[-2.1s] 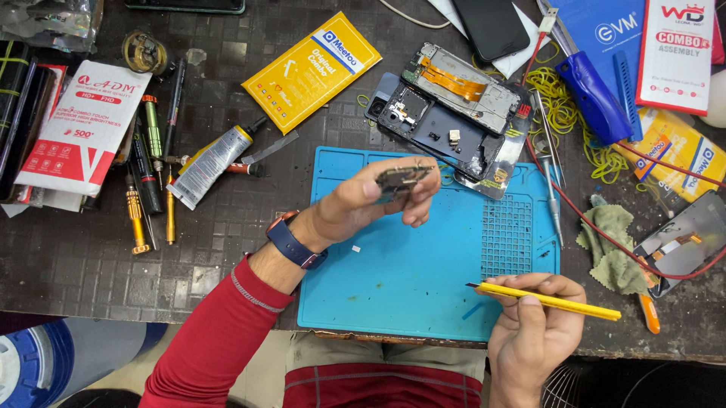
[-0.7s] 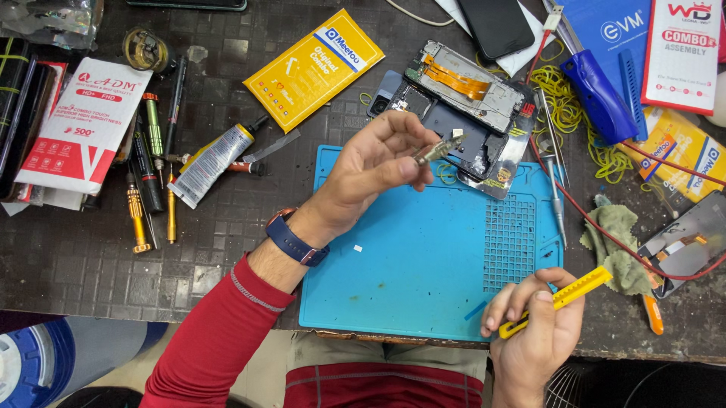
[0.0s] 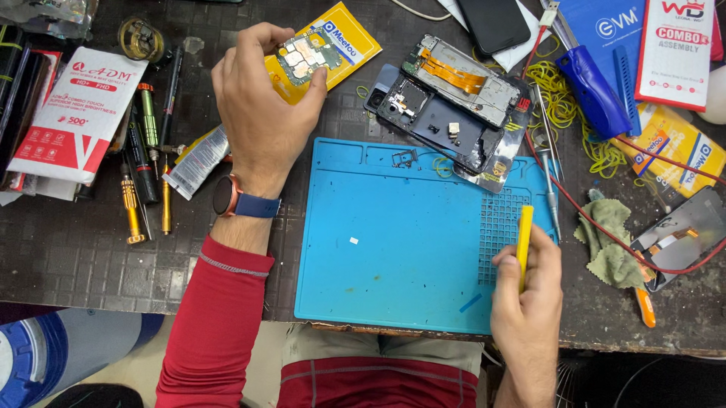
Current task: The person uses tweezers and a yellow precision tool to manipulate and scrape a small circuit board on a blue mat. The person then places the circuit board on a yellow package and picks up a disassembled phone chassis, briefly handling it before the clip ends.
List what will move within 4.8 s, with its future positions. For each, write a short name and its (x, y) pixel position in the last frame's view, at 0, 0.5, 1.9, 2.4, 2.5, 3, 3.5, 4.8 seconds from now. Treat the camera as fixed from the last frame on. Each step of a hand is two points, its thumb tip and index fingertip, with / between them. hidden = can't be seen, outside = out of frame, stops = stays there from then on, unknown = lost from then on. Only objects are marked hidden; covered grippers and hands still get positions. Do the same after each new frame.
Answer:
small green circuit board: (306, 54) (299, 74) (308, 74) stops
yellow utility knife: (523, 249) (618, 167) (607, 182) stops
phone chassis with orange flex cable: (463, 80) (463, 80) (492, 78) (474, 145) (470, 157) (458, 179) (444, 243) (426, 252)
metal tweezers: (549, 130) (549, 130) (549, 130) (549, 130) (549, 130) (549, 130) (549, 130) (652, 94)
left hand: (318, 74)/(284, 42) (313, 82)/(278, 49) (346, 82)/(318, 54) (416, 194)/(404, 84) (420, 212)/(423, 103) (428, 233)/(441, 146) (414, 279)/(437, 209) (417, 232)/(415, 224)
right hand: (511, 256)/(525, 225) (604, 166)/(618, 149) (517, 123)/(559, 93) (510, 173)/(534, 101) (514, 183)/(521, 112) (502, 214)/(494, 130) outside/(711, 126) (666, 104)/(656, 98)

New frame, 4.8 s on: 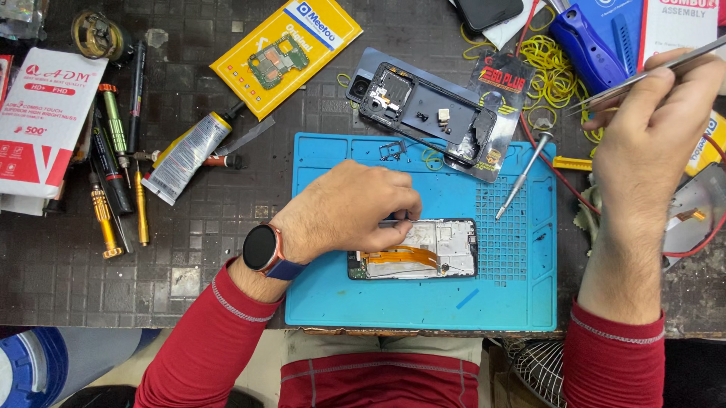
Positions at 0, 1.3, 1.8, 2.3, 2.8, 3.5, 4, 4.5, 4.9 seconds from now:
phone chassis with orange flex cable: (413, 249) (412, 258) (417, 248) (420, 281) (412, 266) (408, 266) (410, 266) (410, 267) (412, 274)
metal tweezers: (649, 74) (551, 191) (607, 186) (609, 185) (602, 180) (583, 197) (507, 225) (509, 250) (425, 252)
left hand: (403, 228)/(402, 219) (396, 296)/(421, 231) (416, 293)/(405, 222) (425, 295)/(390, 246) (423, 327)/(400, 289) (365, 334)/(344, 291) (375, 304)/(360, 237) (369, 304)/(361, 236) (369, 306)/(363, 241)
right hand: (663, 81)/(652, 76) (532, 196)/(538, 181) (574, 180)/(587, 175) (588, 178)/(596, 178) (584, 174)/(589, 174) (551, 193)/(575, 191) (492, 224)/(505, 215) (513, 264)/(514, 234) (459, 267)/(463, 252)

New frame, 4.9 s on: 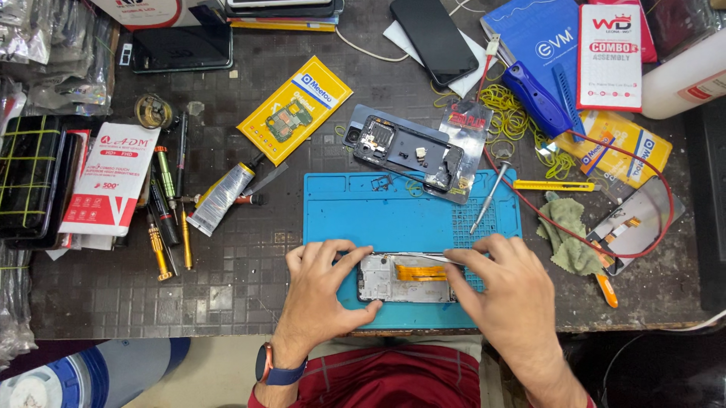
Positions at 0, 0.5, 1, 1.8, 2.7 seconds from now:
phone chassis with orange flex cable: (412, 278) (411, 278) (411, 279) (396, 278) (323, 120)
metal tweezers: (420, 256) (410, 258) (412, 255) (481, 253) (468, 257)
left hand: (377, 308)/(369, 252) (378, 308)/(369, 251) (378, 308)/(369, 251) (377, 310)/(346, 259) (330, 142)/(278, 112)
right hand: (451, 269)/(453, 256) (416, 268)/(421, 261) (421, 260)/(427, 252) (469, 265)/(477, 245) (472, 268)/(472, 253)

